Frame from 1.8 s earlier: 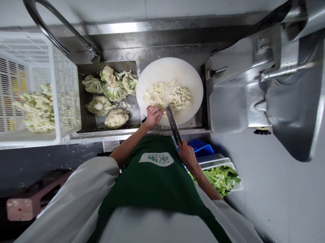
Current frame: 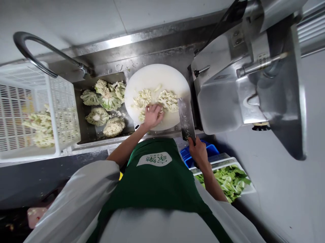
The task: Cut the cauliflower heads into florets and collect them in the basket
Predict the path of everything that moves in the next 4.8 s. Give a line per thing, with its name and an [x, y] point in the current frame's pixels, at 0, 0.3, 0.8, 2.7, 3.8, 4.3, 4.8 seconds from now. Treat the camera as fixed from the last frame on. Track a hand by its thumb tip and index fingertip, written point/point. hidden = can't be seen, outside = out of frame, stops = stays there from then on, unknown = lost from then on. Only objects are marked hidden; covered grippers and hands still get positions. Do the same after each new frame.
steel cleaver: [186, 120] [186, 120] [182, 120] [165, 120] [183, 122] [172, 125] [180, 118]
left hand: [163, 114]/[163, 109] [164, 116]/[166, 113] [168, 120]/[162, 108] unknown
right hand: [189, 139]/[190, 140] [188, 137]/[188, 140] [185, 137]/[185, 139] [168, 139]/[172, 140] [182, 140]/[183, 143] [179, 142]/[179, 144] [182, 139]/[182, 141]

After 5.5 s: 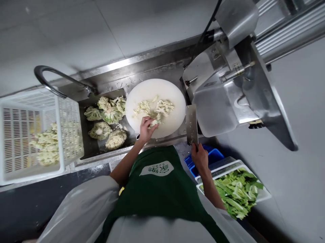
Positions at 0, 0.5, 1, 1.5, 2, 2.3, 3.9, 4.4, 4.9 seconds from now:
steel cleaver: [191, 126] [155, 127] [153, 130] [152, 129] [149, 134] [146, 135] [184, 119] stops
small cauliflower floret: [154, 122] [142, 126] [140, 127] [141, 130] [139, 134] [137, 136] hidden hidden hidden
left hand: [158, 125]/[156, 121] [142, 128]/[141, 127] [142, 128]/[141, 128] [141, 132]/[142, 132] stops
right hand: [193, 145]/[192, 147] [170, 141]/[173, 143] [167, 142]/[170, 143] [165, 143]/[168, 144] [163, 147]/[165, 147] [162, 146]/[163, 145] [188, 134]/[190, 135] [187, 133]/[189, 134] [186, 133]/[187, 135]

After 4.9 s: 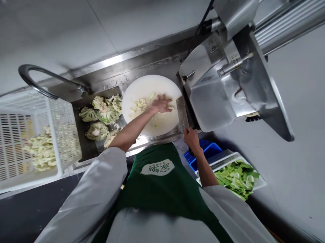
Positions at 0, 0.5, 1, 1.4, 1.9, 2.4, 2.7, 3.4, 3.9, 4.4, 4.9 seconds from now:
steel cleaver: [182, 114] [183, 114] [181, 112] [152, 122] [146, 126] [141, 125] [149, 121] [151, 125] [148, 129] [150, 129] [152, 127]
branched cauliflower piece: [162, 103] [162, 96] [127, 113] [130, 125] [132, 125] [130, 125] [134, 120] [136, 126] [136, 128] [122, 131] [137, 125]
left hand: [172, 111]/[171, 101] [164, 93]/[163, 93] [131, 110]/[130, 108] [134, 124]/[132, 122] [135, 125]/[135, 123] [133, 125]/[133, 122] [136, 124]/[134, 118] [137, 129]/[139, 125] [136, 129]/[137, 126] [119, 127]/[118, 125] [135, 124]/[137, 125]
right hand: [185, 130]/[186, 131] [186, 128]/[186, 129] [186, 128]/[187, 130] [164, 134]/[167, 135] [158, 137]/[161, 138] [152, 137]/[155, 138] [160, 133]/[162, 134] [164, 136]/[167, 137] [158, 139]/[161, 141] [164, 139]/[167, 139] [164, 138]/[167, 139]

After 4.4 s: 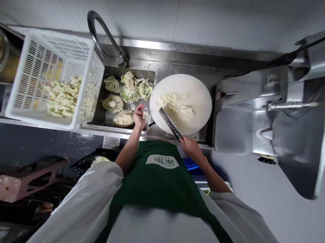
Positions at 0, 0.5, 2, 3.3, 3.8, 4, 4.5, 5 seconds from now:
steel cleaver: [170, 124] [172, 123] [206, 121] [192, 113] [192, 107] [193, 106] [192, 102] [191, 101]
branched cauliflower piece: [144, 114] [160, 114] hidden hidden hidden hidden hidden hidden
cluster of pale cauliflower florets: [187, 110] [187, 110] [187, 110] [187, 117] [186, 117] [186, 117] stops
left hand: [143, 109]/[143, 106] [159, 114]/[159, 115] [175, 110]/[175, 109] [187, 121]/[189, 121] [186, 123]/[187, 122] [186, 123]/[187, 122] [185, 121]/[187, 120] [183, 121]/[184, 120]
right hand: [180, 139]/[182, 141] [180, 138]/[181, 141] [205, 140]/[204, 142] [198, 133]/[198, 135] [195, 126]/[194, 128] [194, 126]/[193, 128] [192, 120]/[190, 121] [193, 122]/[191, 124]

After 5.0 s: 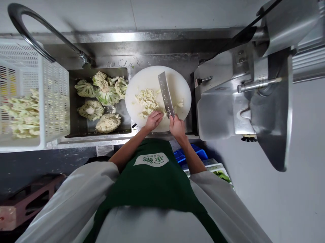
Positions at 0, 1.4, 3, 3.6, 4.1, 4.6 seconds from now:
steel cleaver: [166, 95] [178, 92] [211, 95] [204, 115] [180, 115] [177, 115]
cluster of pale cauliflower florets: [164, 113] [164, 111] [179, 105] hidden hidden hidden
left hand: [163, 117]/[164, 116] [163, 117]/[163, 116] [182, 119]/[185, 106] unknown
right hand: [171, 117]/[172, 118] [176, 114]/[175, 115] [200, 117]/[196, 117] [195, 132]/[191, 133] [181, 131]/[182, 134] [178, 131]/[179, 133]

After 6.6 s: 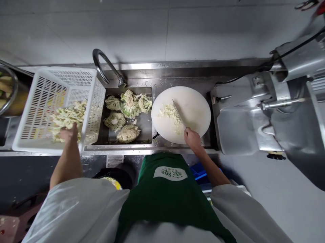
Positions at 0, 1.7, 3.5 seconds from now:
steel cleaver: [179, 115] [87, 195] [177, 121]
pile of cauliflower trimmings: [171, 113] [84, 194] [86, 180]
left hand: [73, 122]/[68, 124] [82, 190]/[75, 188] [121, 126]/[122, 126]
right hand: [186, 132]/[186, 133] [107, 195]/[111, 194] [179, 135]/[185, 140]

